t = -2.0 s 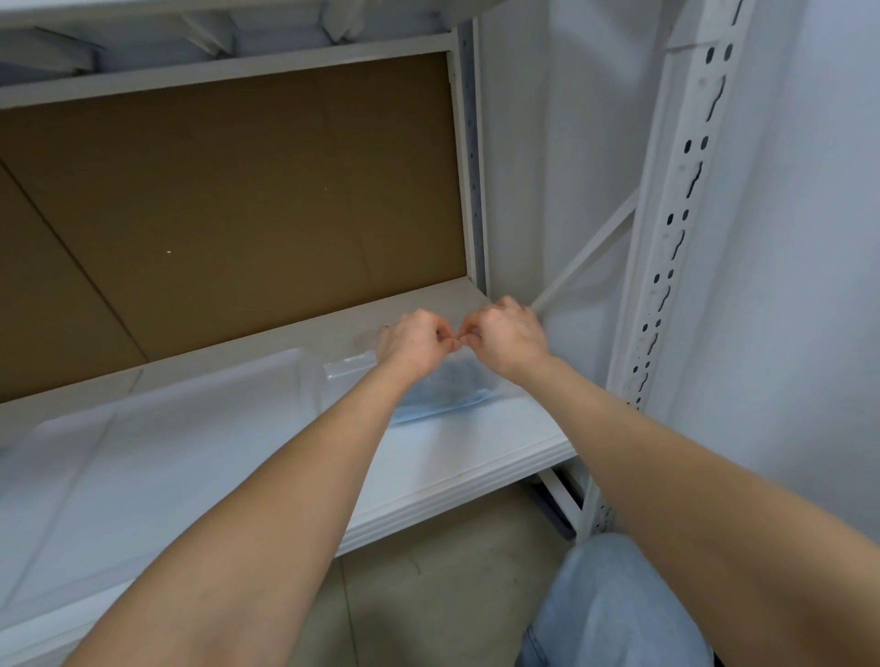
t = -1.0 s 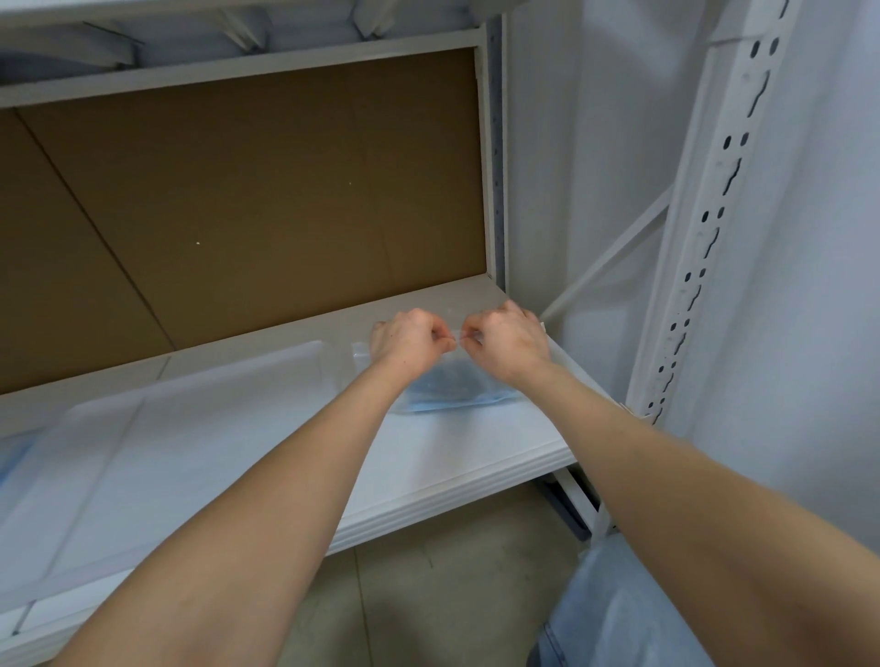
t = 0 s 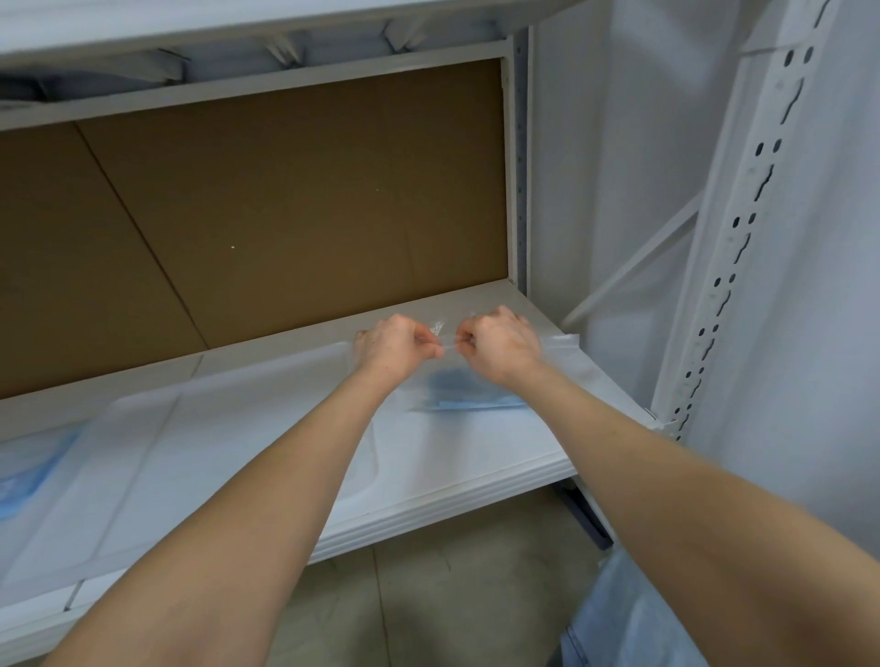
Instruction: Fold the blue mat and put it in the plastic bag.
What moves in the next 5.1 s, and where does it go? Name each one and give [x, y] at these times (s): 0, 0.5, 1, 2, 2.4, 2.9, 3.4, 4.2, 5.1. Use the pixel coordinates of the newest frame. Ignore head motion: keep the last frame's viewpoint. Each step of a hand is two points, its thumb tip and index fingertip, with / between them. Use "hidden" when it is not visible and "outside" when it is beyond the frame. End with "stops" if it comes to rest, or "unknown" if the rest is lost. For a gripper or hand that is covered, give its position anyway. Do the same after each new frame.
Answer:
clear plastic bag with folded blue mat: [473, 378] [472, 376] [470, 387] [469, 378] [466, 376] [464, 375] [458, 377] [464, 377] [491, 397]
left hand: [441, 342]/[432, 341] [410, 345]/[407, 347] [417, 343]/[416, 344] [395, 332]/[393, 337] [386, 334]/[386, 338] [374, 338]/[374, 341] [366, 343]/[364, 345] [388, 378]/[378, 361] [471, 401]/[474, 419]
right hand: [459, 331]/[457, 334] [469, 332]/[465, 334] [427, 339]/[432, 335] [461, 335]/[463, 339] [485, 339]/[483, 343] [523, 340]/[522, 347] [528, 339]/[530, 343] [541, 347]/[547, 338] [492, 363]/[492, 362]

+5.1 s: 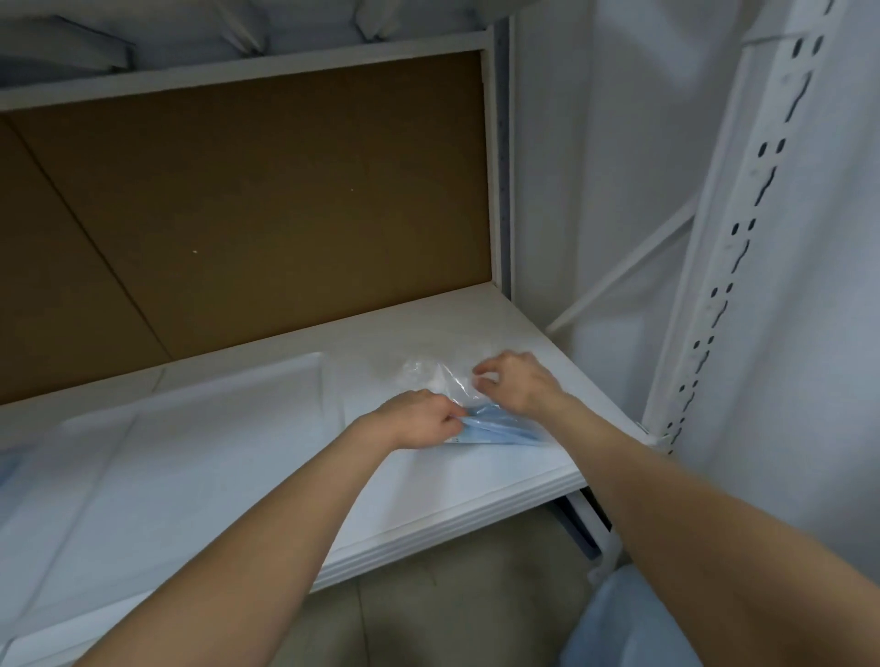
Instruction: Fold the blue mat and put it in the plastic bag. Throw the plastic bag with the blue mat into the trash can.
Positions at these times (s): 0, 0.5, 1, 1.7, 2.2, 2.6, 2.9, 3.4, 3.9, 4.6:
clear plastic bag with folded blue mat: [474, 413] [454, 380] [457, 371] [527, 378] [700, 494] outside outside outside outside outside
left hand: [452, 419]/[456, 437] [431, 373]/[434, 383] [437, 365]/[447, 376] [541, 389]/[521, 355] [676, 491]/[654, 449] [831, 606]/[758, 535] [829, 650]/[752, 592] outside outside [682, 603]/[681, 580]
right hand: [474, 376]/[474, 374] [557, 309]/[550, 341] [456, 344]/[462, 373] [516, 347]/[518, 345] [697, 409]/[691, 412] [816, 556]/[831, 536] [843, 656]/[860, 641] outside outside [719, 616]/[721, 592]

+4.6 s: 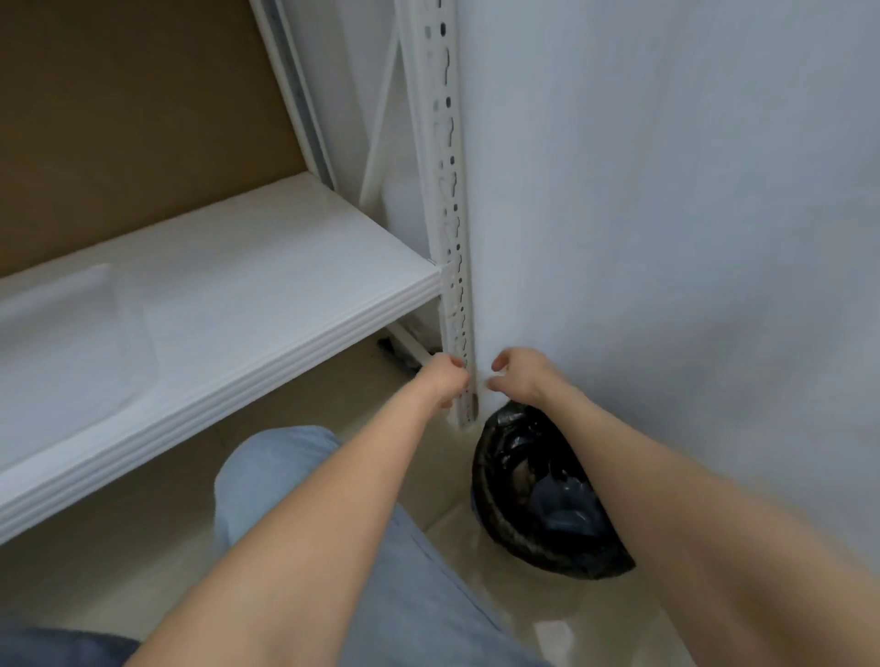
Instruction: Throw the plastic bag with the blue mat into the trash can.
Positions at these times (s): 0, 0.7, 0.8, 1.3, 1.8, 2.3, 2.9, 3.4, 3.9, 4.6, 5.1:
translucent plastic tray: [55, 360] [55, 360] [55, 360] [55, 360] outside [47, 352] [122, 322] stops
left hand: [460, 375]/[466, 364] [49, 310]/[73, 292] outside outside outside outside outside outside outside outside [73, 367]/[66, 320]
right hand: [488, 377]/[495, 365] [149, 278]/[159, 233] [83, 294]/[96, 245] outside [128, 331]/[128, 313] [206, 290]/[207, 254] [29, 323]/[14, 279] outside outside outside [117, 266]/[130, 288]

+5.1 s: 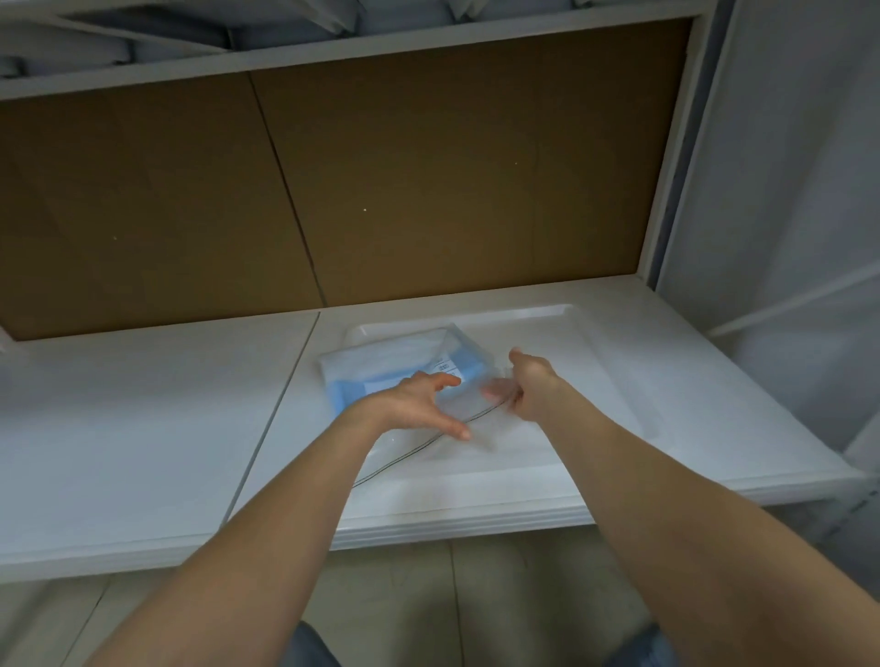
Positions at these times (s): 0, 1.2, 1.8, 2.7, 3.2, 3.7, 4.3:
clear zip bag with white label: [410, 399] [427, 400] [427, 392] [427, 390] [439, 396] [453, 385] [487, 382]
folded blue and white pad: [401, 369] [408, 380] [403, 381] [404, 382] [418, 375] [421, 377] [458, 377]
left hand: [469, 435]/[460, 381] [494, 417]/[489, 407] [524, 394]/[514, 363] [480, 364]/[489, 382] [482, 413]/[473, 416] [489, 384]/[491, 391] [470, 369]/[470, 371]
right hand: [511, 351]/[503, 367] [513, 408]/[506, 405] [526, 386]/[523, 388] [524, 380]/[527, 389] [543, 383]/[537, 381] [523, 404]/[523, 407] [563, 396]/[569, 385]

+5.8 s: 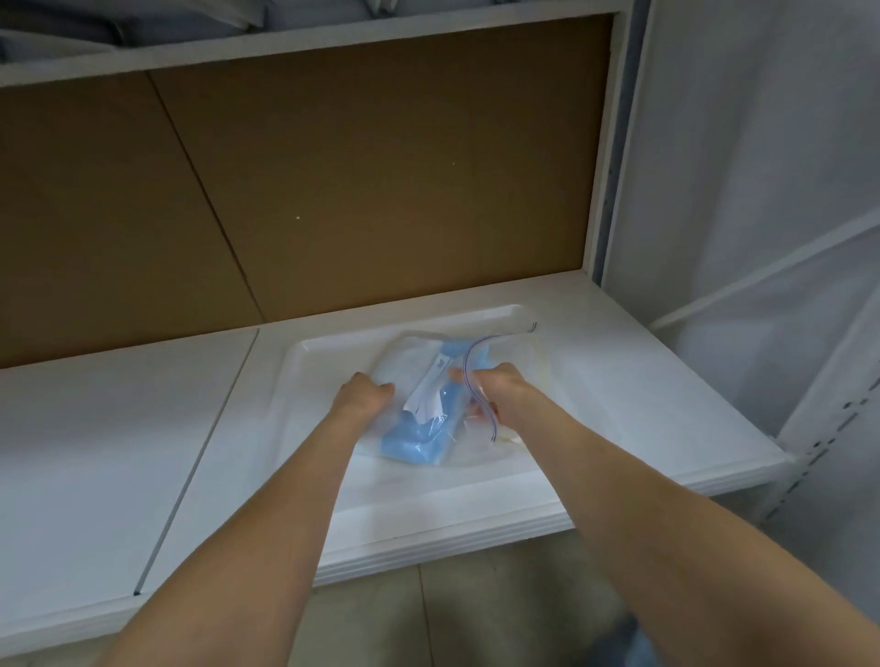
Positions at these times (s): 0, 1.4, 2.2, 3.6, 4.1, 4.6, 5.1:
clear zip bag with white label: [443, 396] [346, 366] [381, 336] outside outside outside outside
folded blue and white pad: [429, 396] [454, 349] [640, 435] stops
left hand: [387, 384]/[367, 388] [242, 373]/[237, 369] [338, 290]/[333, 291] [836, 499]/[832, 488] outside outside [803, 656]/[780, 665]
right hand: [449, 382]/[464, 389] [498, 323]/[494, 339] [454, 310]/[485, 306] outside outside outside outside

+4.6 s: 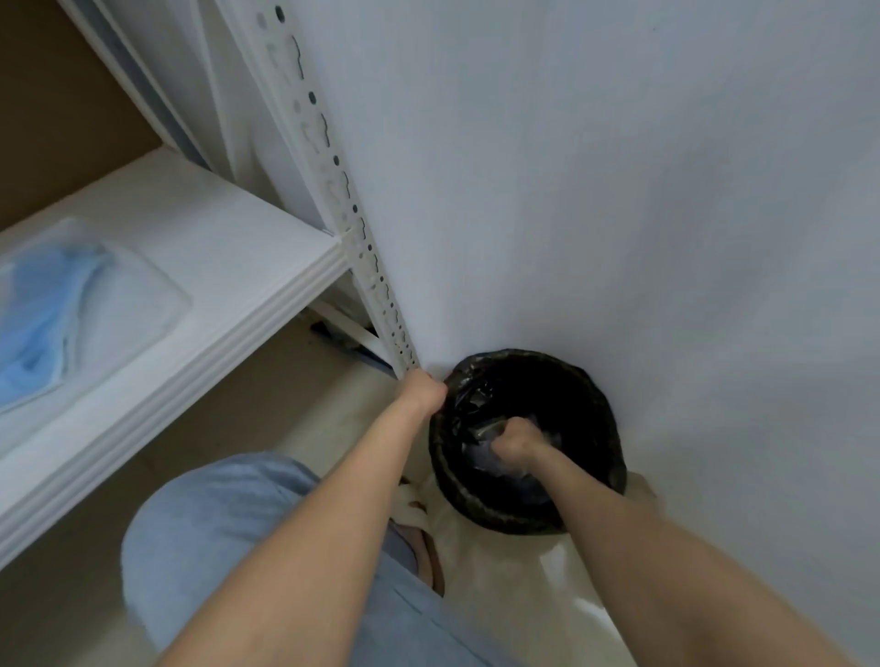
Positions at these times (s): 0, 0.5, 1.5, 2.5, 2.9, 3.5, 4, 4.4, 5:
clear zip bag with white label: [492, 454] [516, 439] [495, 444] [495, 452] stops
black trash bag: [527, 440] [527, 440] [527, 440] [517, 437] [503, 432] [506, 441] [503, 437] [496, 415] [503, 429]
left hand: [444, 387]/[436, 389] [433, 378]/[435, 392] [428, 392]/[441, 411] [475, 361]/[475, 367] [459, 357]/[462, 361] [475, 400]/[457, 384] [443, 370]/[446, 362] [388, 346]/[383, 334] [461, 441]/[454, 431]
right hand: [488, 441]/[500, 440] [476, 459]/[481, 445] [498, 425]/[504, 419] [558, 373]/[569, 364] [575, 389]/[576, 397] [601, 440]/[601, 445] [559, 391]/[565, 397] [599, 377]/[589, 353] [554, 394]/[582, 381]

